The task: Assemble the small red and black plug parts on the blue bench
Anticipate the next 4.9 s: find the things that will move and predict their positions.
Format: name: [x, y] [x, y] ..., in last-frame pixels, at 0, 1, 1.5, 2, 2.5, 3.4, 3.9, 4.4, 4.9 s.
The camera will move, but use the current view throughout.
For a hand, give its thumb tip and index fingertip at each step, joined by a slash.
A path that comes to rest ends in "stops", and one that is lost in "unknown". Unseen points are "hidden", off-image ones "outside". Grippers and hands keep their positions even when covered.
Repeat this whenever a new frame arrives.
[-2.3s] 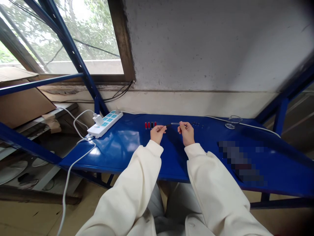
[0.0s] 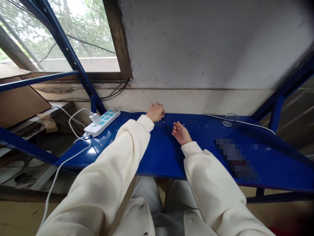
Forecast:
black plug sleeve: [163, 119] [156, 122] [156, 123] [156, 123] [156, 124] [156, 124] [156, 124] [156, 123] [158, 122]
clear plug insert: [163, 121] [157, 126] [156, 126] [156, 127] [156, 127] [156, 127] hidden hidden hidden
left hand: [163, 116]/[163, 117] [155, 120]/[156, 121] [156, 120]/[157, 121] [157, 116]/[158, 115] [152, 124]/[155, 129] [153, 125]/[156, 130] [150, 123]/[153, 128] [150, 123]/[153, 128] [155, 123]/[154, 123]
right hand: [178, 120]/[175, 124] [178, 122]/[177, 125] [177, 122]/[177, 125] [177, 123]/[177, 125] [178, 124]/[177, 125] [176, 124]/[176, 126] [158, 128]/[160, 127] [155, 128]/[158, 127] [158, 125]/[159, 125]

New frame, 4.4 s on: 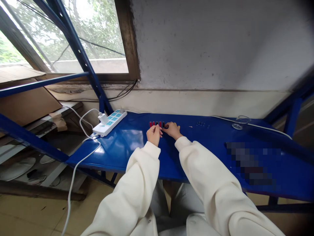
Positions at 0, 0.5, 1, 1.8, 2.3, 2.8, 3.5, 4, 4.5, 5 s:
black plug sleeve: [164, 125] [166, 123] [171, 129] [174, 130] stops
left hand: [158, 124]/[161, 129] [163, 124]/[162, 124] [171, 126]/[171, 127] [174, 128]/[173, 128] [171, 128]/[171, 132] [170, 126]/[170, 135] [171, 128]/[171, 134] [171, 126]/[169, 135] [172, 128]/[171, 128] [172, 127]/[171, 130]
right hand: [162, 129]/[165, 128] [165, 126]/[167, 126] [176, 130]/[174, 129] [183, 126]/[180, 133] [180, 127]/[177, 134] [179, 128]/[176, 135] [180, 127]/[178, 135] [179, 128]/[178, 135] [179, 127]/[177, 132] [179, 127]/[178, 132]

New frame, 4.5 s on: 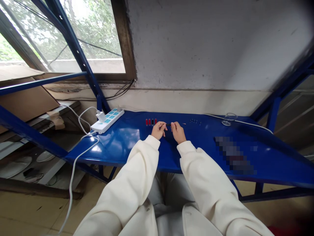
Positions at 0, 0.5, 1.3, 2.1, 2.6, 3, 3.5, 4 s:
black plug sleeve: [167, 125] [167, 125] [166, 126] [166, 125] [167, 125] [166, 126] [164, 125] [158, 124]
left hand: [167, 124]/[166, 125] [166, 124]/[165, 126] [163, 121]/[163, 131] [167, 124]/[165, 124] [166, 123]/[165, 126] [165, 122]/[164, 129] [163, 121]/[161, 131] [161, 120]/[162, 126]

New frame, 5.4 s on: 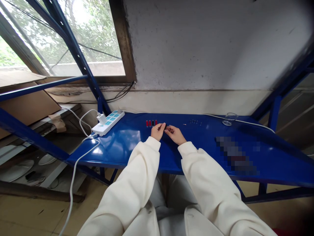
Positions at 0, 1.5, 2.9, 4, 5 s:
black plug sleeve: [165, 128] [175, 119] stops
clear plug insert: [169, 127] hidden [179, 118] stops
red plug sleeve: [156, 122] [156, 122] [156, 122] [156, 122] [165, 126]
left hand: [165, 124]/[166, 127] [167, 127]/[169, 129] [166, 127]/[168, 129] [149, 121]/[151, 124] [167, 125]/[165, 124]
right hand: [165, 131]/[166, 132] [176, 123]/[177, 122] [177, 123]/[178, 122] [156, 127]/[158, 125] [168, 127]/[168, 126]

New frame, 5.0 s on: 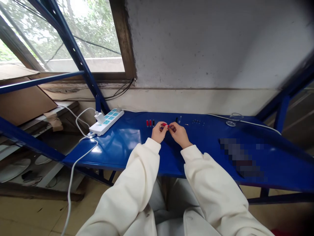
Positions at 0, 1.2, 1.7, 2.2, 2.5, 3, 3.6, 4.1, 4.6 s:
red plug sleeve: [166, 127] [166, 123] [166, 129] [167, 129] [168, 129] [175, 125] [177, 120] stops
clear plug insert: hidden [177, 123] [167, 123] [170, 124] hidden hidden hidden [179, 123] [179, 122]
left hand: [168, 125]/[167, 124] [164, 122]/[164, 123] [165, 123]/[165, 125] [166, 124]/[168, 125] [167, 125]/[168, 125] [165, 126]/[166, 126] [168, 129]/[169, 129] stops
right hand: [169, 127]/[169, 126] [183, 120]/[182, 128] [168, 127]/[168, 129] [167, 130]/[168, 131] [166, 131]/[167, 131] [173, 126]/[175, 128] [177, 123]/[178, 124] [179, 124]/[180, 124] [179, 124]/[181, 126]

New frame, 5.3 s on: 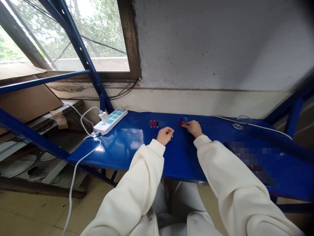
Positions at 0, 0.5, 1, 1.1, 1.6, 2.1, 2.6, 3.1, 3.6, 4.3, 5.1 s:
black plug sleeve: [158, 123] [158, 123] [158, 123] [158, 122] [158, 122] [172, 122] [174, 126] [175, 126] [172, 125] [166, 125] [168, 126]
clear plug insert: hidden hidden hidden hidden hidden [177, 122] [178, 126] [179, 126] [177, 126] [174, 127] [191, 126]
left hand: [173, 131]/[174, 132] [171, 132]/[173, 133] [160, 129]/[156, 118] [160, 129]/[156, 118] [160, 125]/[158, 120] [170, 121]/[172, 120] [173, 125]/[174, 124] [172, 125]/[173, 124] [170, 123]/[170, 123] [170, 123]/[168, 123] [174, 127]/[172, 126]
right hand: [182, 125]/[185, 127] [184, 127]/[188, 126] [175, 128]/[173, 129] [175, 129]/[172, 130] [172, 132]/[170, 134] [179, 127]/[177, 125] [181, 126]/[179, 130] [181, 126]/[178, 128] [179, 127]/[178, 125] [176, 130]/[174, 128] [188, 129]/[188, 130]

